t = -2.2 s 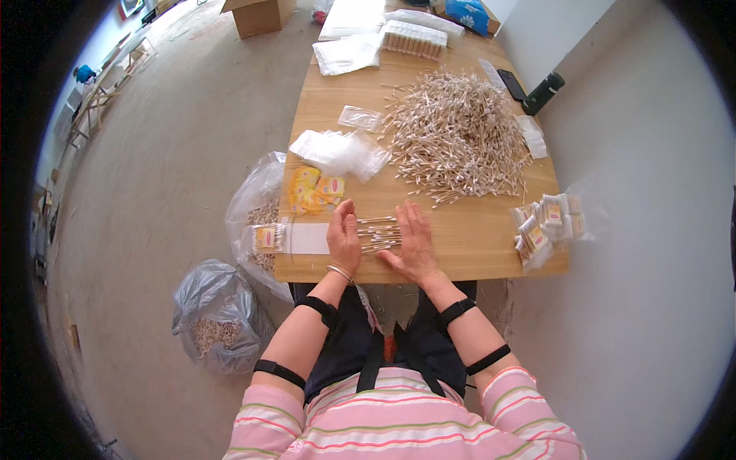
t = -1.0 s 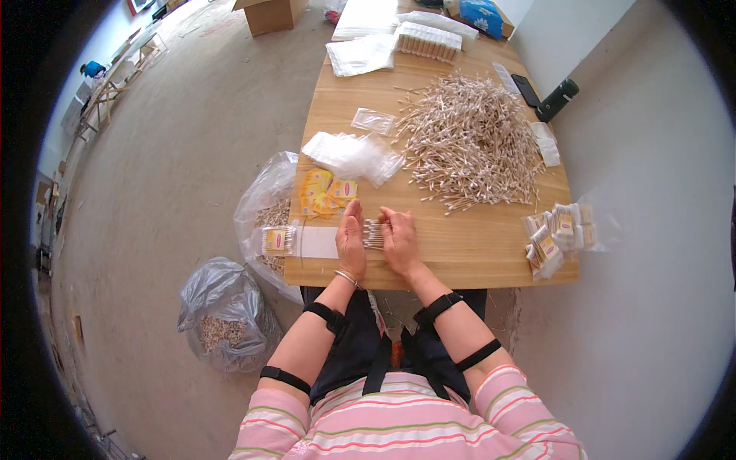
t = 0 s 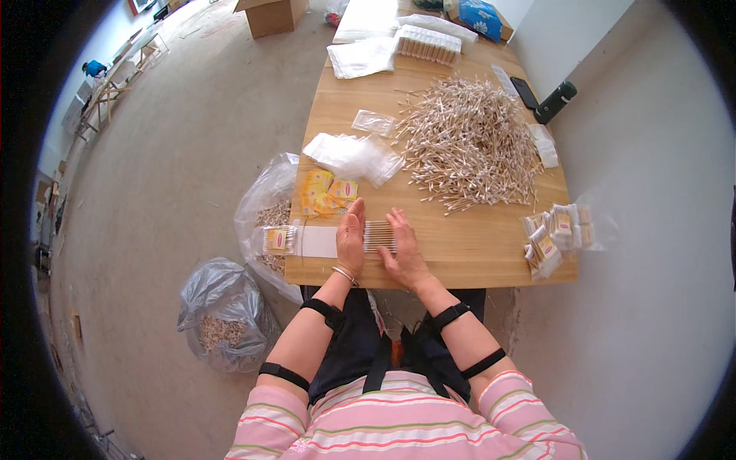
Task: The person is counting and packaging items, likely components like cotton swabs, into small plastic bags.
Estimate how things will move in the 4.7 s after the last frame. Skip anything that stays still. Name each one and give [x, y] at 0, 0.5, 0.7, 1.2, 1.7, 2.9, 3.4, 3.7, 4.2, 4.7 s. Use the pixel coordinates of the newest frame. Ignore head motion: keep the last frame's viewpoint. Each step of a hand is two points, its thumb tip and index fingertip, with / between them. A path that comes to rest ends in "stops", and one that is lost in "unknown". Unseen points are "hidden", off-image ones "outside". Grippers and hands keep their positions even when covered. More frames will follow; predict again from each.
right hand: [382, 248]/[391, 214] [390, 231]/[400, 205] [375, 251]/[393, 217] [364, 266]/[386, 223] unknown

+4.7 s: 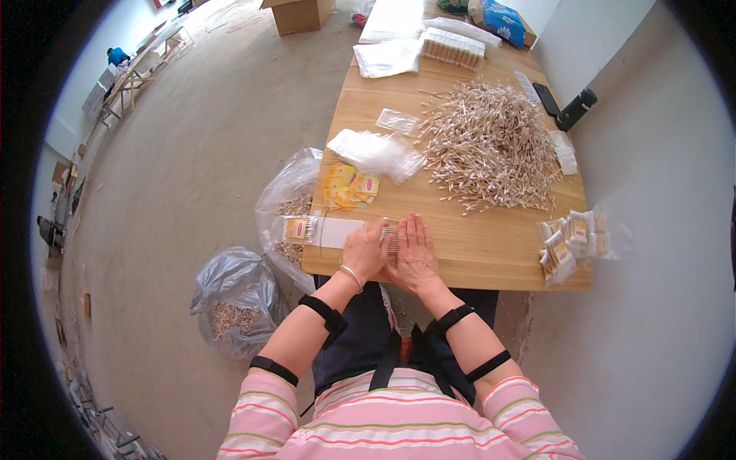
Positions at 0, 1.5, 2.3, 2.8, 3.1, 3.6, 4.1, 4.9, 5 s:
bunch of cotton swabs: [392, 236] [340, 235] [324, 235] [318, 232] [320, 233] [315, 231] hidden hidden hidden
single cotton swab: hidden [399, 212] [399, 212] [399, 212] [399, 212] [399, 212] [399, 212] [387, 235] [398, 232]
left hand: [392, 243]/[386, 227] [316, 218]/[328, 209] [292, 216]/[296, 210] [290, 212]/[303, 209] [285, 210]/[298, 202] [285, 211]/[301, 203] [288, 211]/[301, 201] [350, 224]/[347, 204] [390, 243]/[392, 227]
right hand: [384, 257]/[406, 220] [334, 256]/[351, 223] [321, 259]/[340, 220] [312, 255]/[327, 218] [329, 228]/[335, 204] [321, 224]/[322, 207] [304, 227]/[306, 209] [393, 237]/[390, 233] [403, 236]/[400, 230]

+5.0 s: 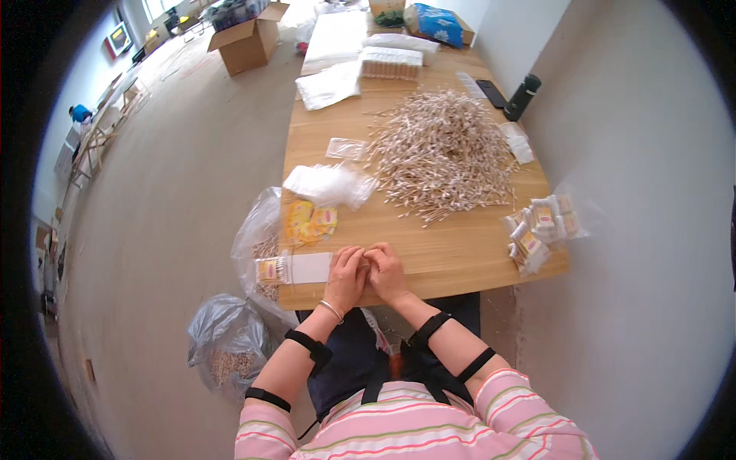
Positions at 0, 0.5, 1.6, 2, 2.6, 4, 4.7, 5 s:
bunch of cotton swabs: hidden [413, 220] [381, 255] [387, 255] [385, 247] [381, 254] [364, 255] [362, 266]
left hand: [362, 267]/[360, 251] [372, 267]/[370, 263] [372, 262]/[368, 244] [370, 260]/[369, 254] [370, 265]/[372, 254] [371, 264]/[368, 246] [359, 262]/[358, 240] [345, 257]/[344, 238]
right hand: [373, 258]/[369, 252] [409, 232]/[406, 221] [391, 262]/[391, 252] [407, 260]/[407, 253] [406, 243]/[407, 239] [404, 243]/[398, 242] [372, 267]/[373, 238] [364, 292]/[371, 253]

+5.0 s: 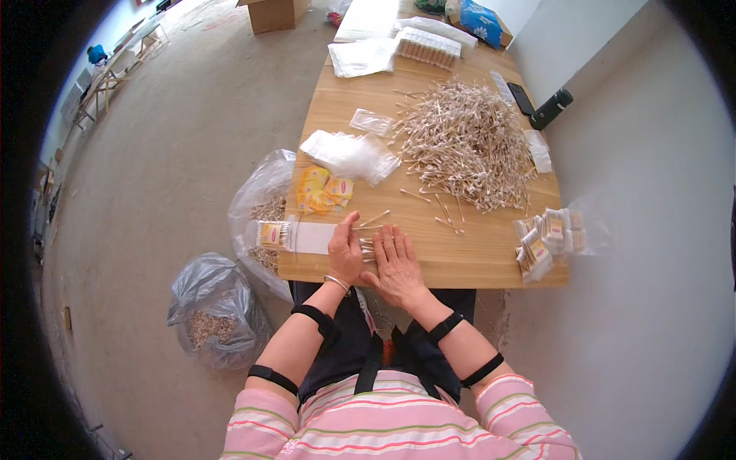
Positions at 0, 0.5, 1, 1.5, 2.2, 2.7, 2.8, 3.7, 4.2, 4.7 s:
single cotton swab: [415, 195] [415, 195] [415, 195] [415, 195] [415, 195] [415, 195] [415, 195] [397, 202] hidden hidden
left hand: [353, 233]/[355, 213] [349, 228]/[350, 209] [354, 228]/[357, 211] [348, 226]/[352, 210] [351, 215]/[353, 199] stops
right hand: [366, 272]/[380, 233] [372, 241]/[375, 211] [385, 254]/[390, 230] [364, 267]/[377, 227] [401, 231]/[414, 210] [381, 226]/[382, 206] [378, 229]/[376, 211] [400, 203]/[400, 201] [395, 221]/[394, 211] [371, 242]/[386, 214]

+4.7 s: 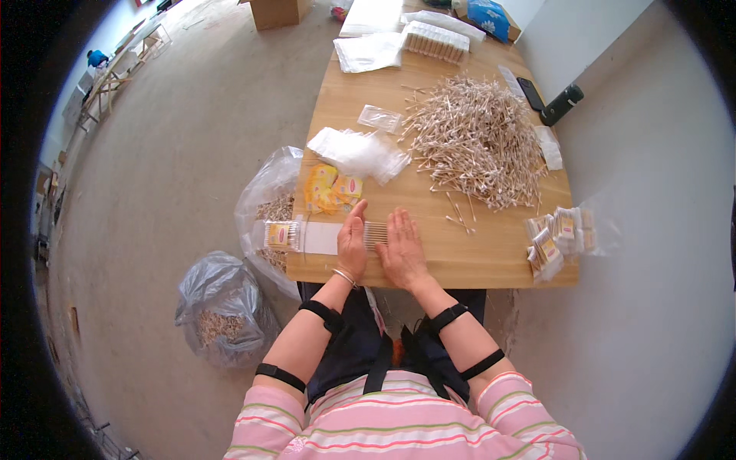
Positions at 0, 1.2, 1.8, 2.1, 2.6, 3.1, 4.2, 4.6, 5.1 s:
single cotton swab: [460, 223] [460, 223] [460, 223] [460, 223] [460, 223] [460, 223] [460, 223] [451, 224] [405, 227]
right hand: [380, 241]/[395, 213] [367, 259]/[388, 216] unknown

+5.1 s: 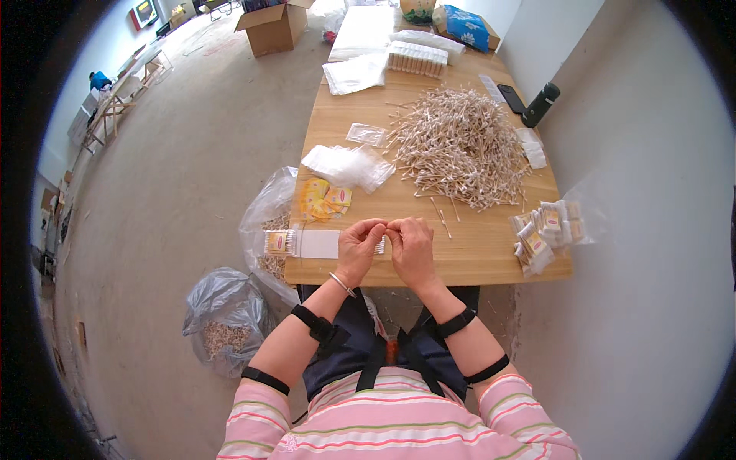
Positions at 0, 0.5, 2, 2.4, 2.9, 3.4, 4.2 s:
single cotton swab: [386, 227] [382, 234] [374, 235] [379, 238] [375, 241] hidden hidden
single cotton swab: [445, 224] [445, 224] [445, 224] [445, 224] [445, 224] [455, 226] [369, 228]
left hand: [381, 226]/[384, 222] [378, 226]/[382, 225] [368, 218]/[371, 230] [375, 225]/[381, 226] [369, 226]/[372, 229] [249, 206]/[241, 202] [340, 227]/[340, 215]
right hand: [389, 231]/[392, 229] [386, 239]/[384, 237] [384, 238]/[380, 240] [385, 238]/[379, 241] [379, 245]/[381, 249] [456, 230]/[462, 227] [385, 230]/[381, 225]

